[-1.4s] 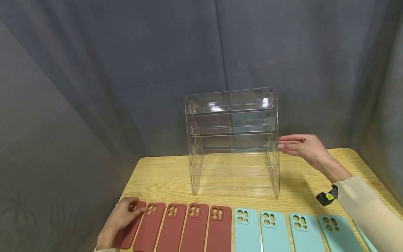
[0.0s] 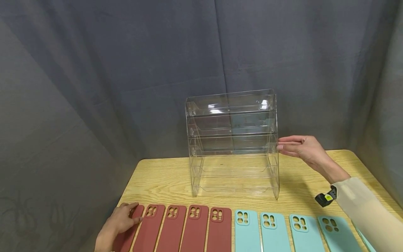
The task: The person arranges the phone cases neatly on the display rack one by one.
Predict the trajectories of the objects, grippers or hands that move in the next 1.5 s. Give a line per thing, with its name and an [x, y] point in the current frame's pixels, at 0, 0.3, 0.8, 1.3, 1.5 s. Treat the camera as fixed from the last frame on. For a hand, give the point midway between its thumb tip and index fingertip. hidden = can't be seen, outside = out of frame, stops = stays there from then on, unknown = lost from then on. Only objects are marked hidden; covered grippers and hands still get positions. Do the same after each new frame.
red phone case: [128, 230] [127, 230] [131, 221] [146, 201] [155, 190]
left hand: [145, 206] [144, 205] [146, 197] [159, 178] [166, 170]

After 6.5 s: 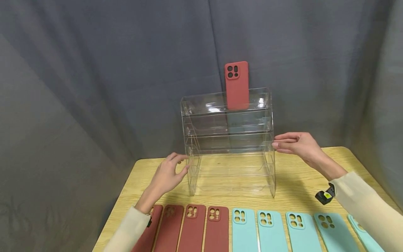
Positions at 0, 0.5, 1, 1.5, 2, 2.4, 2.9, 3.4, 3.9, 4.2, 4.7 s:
red phone case: [148, 232] [148, 232] [148, 232] [146, 231] [146, 231] [146, 230] [145, 231] [145, 230] [143, 229] [145, 221] [159, 194]
left hand: [191, 160] [174, 192] [166, 202] [163, 207] [163, 207] [162, 209] [161, 209] [159, 208] [158, 207] [160, 199] [168, 175]

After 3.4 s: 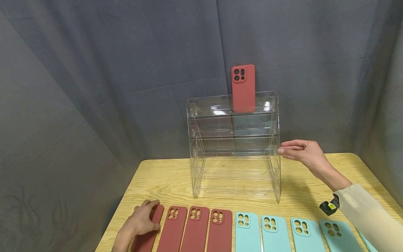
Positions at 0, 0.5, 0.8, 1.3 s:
red phone case: [148, 230] [146, 229] [149, 222] [163, 195]
left hand: [163, 209] [162, 208] [163, 200] [173, 176]

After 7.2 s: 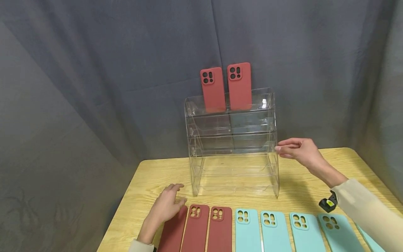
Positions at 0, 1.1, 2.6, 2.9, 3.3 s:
red phone case: [173, 230] [173, 230] [181, 196] [189, 182] [203, 159]
left hand: [188, 188] [186, 214] [189, 179] [195, 167] [208, 146]

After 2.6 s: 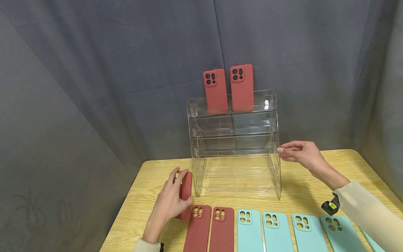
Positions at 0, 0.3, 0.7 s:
red phone case: [183, 196] [192, 182] [205, 159]
left hand: [192, 180] [198, 168] [211, 147]

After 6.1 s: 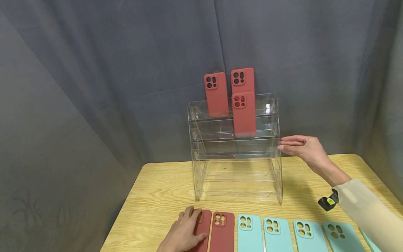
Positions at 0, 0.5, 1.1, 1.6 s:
red phone case: [199, 234] [198, 234] [197, 232] [199, 205]
left hand: [206, 216] [206, 216] [207, 213] [207, 183]

